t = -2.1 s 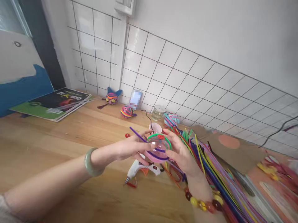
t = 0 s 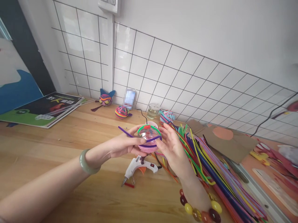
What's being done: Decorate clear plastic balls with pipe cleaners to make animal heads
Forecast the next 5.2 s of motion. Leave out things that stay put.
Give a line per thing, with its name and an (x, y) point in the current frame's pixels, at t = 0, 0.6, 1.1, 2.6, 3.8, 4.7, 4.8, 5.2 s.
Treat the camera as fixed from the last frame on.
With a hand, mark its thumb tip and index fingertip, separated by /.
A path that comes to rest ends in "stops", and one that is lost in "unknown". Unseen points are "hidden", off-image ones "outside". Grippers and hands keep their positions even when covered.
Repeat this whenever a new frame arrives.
clear plastic ball decorated with pipe cleaners: (149, 138) (151, 138) (152, 139) (151, 138) (151, 137) (147, 137) (147, 137) (144, 131)
purple pipe cleaner: (142, 141) (143, 142) (146, 141) (148, 139) (147, 139) (145, 140) (145, 140) (143, 130)
left hand: (147, 141)/(149, 126) (148, 145)/(149, 125) (148, 138)/(150, 125) (148, 132)/(149, 126) (144, 133)/(149, 124) (143, 132)/(148, 127) (143, 132)/(147, 127) (139, 125)/(144, 122)
right hand: (157, 139)/(162, 124) (156, 139)/(159, 124) (160, 137)/(160, 124) (160, 137)/(158, 125) (158, 139)/(160, 124) (155, 138)/(157, 125) (154, 138)/(157, 126) (170, 129)/(167, 124)

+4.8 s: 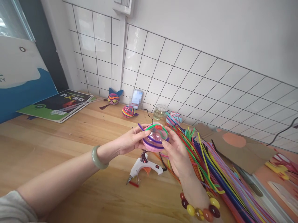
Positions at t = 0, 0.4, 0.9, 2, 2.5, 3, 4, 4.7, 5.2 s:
clear plastic ball decorated with pipe cleaners: (155, 138) (152, 131) (154, 135) (149, 131) (142, 122) (140, 118) (143, 125) stops
purple pipe cleaner: (153, 140) (151, 130) (151, 138) (149, 129) (142, 119) (140, 116) (141, 122) stops
white hot glue gun: (143, 164) (143, 164) (143, 164) (143, 164) (141, 163) (162, 147) (169, 142) stops
left hand: (151, 132)/(155, 128) (147, 125)/(152, 122) (150, 131)/(151, 124) (150, 128)/(154, 130) (140, 117)/(146, 120) (137, 113)/(144, 118) (144, 120)/(148, 120) (144, 120)/(145, 117) (144, 120)/(144, 118)
right hand: (163, 139)/(165, 127) (179, 131)/(175, 126) (161, 138)/(163, 128) (171, 133)/(167, 129) (144, 169)/(147, 169) (165, 151)/(162, 156) (165, 149)/(167, 141) (165, 148)/(164, 144) (165, 148)/(165, 145)

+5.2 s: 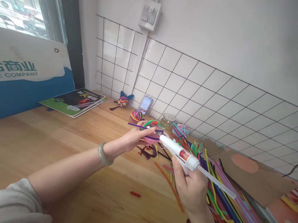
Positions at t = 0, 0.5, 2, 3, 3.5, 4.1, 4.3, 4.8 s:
clear plastic ball decorated with pipe cleaners: (152, 132) (152, 132) (150, 130) (159, 143) (157, 144) stops
purple pipe cleaner: (151, 129) (150, 129) (149, 126) (156, 138) (155, 137) (155, 139) stops
white hot glue gun: (180, 154) (181, 154) (153, 168) stops
left hand: (155, 128)/(154, 125) (155, 128)/(153, 124) (154, 124)/(156, 125) (163, 138)/(165, 144) (161, 135)/(165, 143) (160, 133)/(164, 144) (161, 135)/(163, 144) (162, 139)/(164, 143)
right hand: (174, 160)/(174, 157) (174, 159)/(174, 157) (153, 166)/(154, 175) (164, 155)/(167, 143) (162, 155)/(166, 144) (160, 155)/(164, 145) stops

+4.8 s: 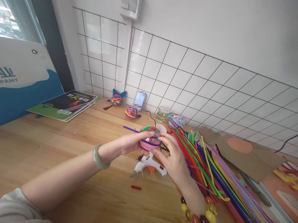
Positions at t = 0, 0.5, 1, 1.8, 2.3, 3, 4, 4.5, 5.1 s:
clear plastic ball decorated with pipe cleaners: (150, 139) (151, 139) (151, 139) (152, 139) (150, 138) (152, 138) (157, 139) (162, 140) (161, 143)
purple pipe cleaner: (149, 135) (149, 135) (149, 136) (149, 140) (148, 141) (148, 139) (152, 135) (158, 134) (157, 138)
left hand: (156, 133)/(159, 136) (155, 133)/(159, 136) (155, 132)/(159, 137) (156, 133)/(158, 137) (156, 133)/(159, 136) (156, 133)/(159, 135) (152, 123)/(164, 136) (155, 125)/(163, 142) (150, 129)/(156, 138)
right hand: (156, 148)/(158, 139) (156, 148)/(158, 139) (156, 148)/(158, 139) (156, 149)/(157, 139) (156, 149)/(155, 138) (157, 149)/(156, 140) (159, 150)/(166, 138) (164, 153)/(173, 138) (164, 157)/(173, 142)

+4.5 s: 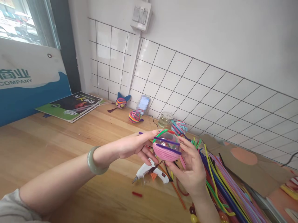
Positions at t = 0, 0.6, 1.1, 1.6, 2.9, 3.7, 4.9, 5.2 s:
clear plastic ball decorated with pipe cleaners: (167, 146) (166, 149) (166, 149) (169, 148) (172, 152) (172, 151) (172, 147) (171, 146)
purple pipe cleaner: (163, 140) (162, 144) (163, 146) (167, 142) (168, 151) (166, 150) (168, 143) (167, 143)
left hand: (161, 130)/(168, 148) (156, 134)/(160, 144) (154, 146)/(152, 143) (160, 140)/(158, 141) (159, 142)/(160, 145) (157, 140)/(157, 144) (160, 137)/(157, 143) (159, 137)/(158, 142)
right hand: (168, 160)/(178, 145) (168, 163)/(178, 149) (166, 164)/(178, 150) (168, 161)/(179, 148) (173, 164)/(179, 164) (170, 163)/(175, 164) (171, 157)/(180, 153) (170, 155)/(179, 151)

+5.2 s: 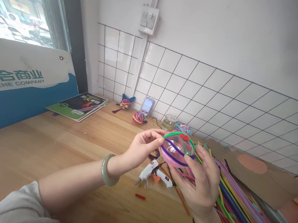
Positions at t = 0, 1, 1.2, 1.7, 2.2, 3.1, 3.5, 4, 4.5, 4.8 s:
clear plastic ball decorated with pipe cleaners: (177, 149) (177, 148) (177, 148) (176, 148) (174, 147) (173, 145) (180, 143) (174, 147) (175, 146) (177, 144)
purple pipe cleaner: (173, 146) (173, 146) (173, 146) (172, 144) (172, 143) (169, 142) (172, 137) (166, 142) (167, 141) (170, 138)
left hand: (165, 139)/(164, 145) (163, 140)/(163, 144) (164, 139)/(163, 144) (162, 139)/(162, 144) (163, 138)/(161, 144) (161, 133)/(161, 132) (159, 146)/(157, 143) (168, 151)/(168, 152) (172, 148)/(166, 151) (146, 110)/(142, 115)
right hand: (175, 158)/(186, 154) (174, 160)/(182, 153) (174, 160)/(183, 153) (174, 159)/(180, 153) (172, 158)/(179, 151) (171, 155)/(176, 147) (177, 153)/(181, 145) (168, 157)/(172, 148) (170, 156)/(175, 148) (175, 154)/(180, 145)

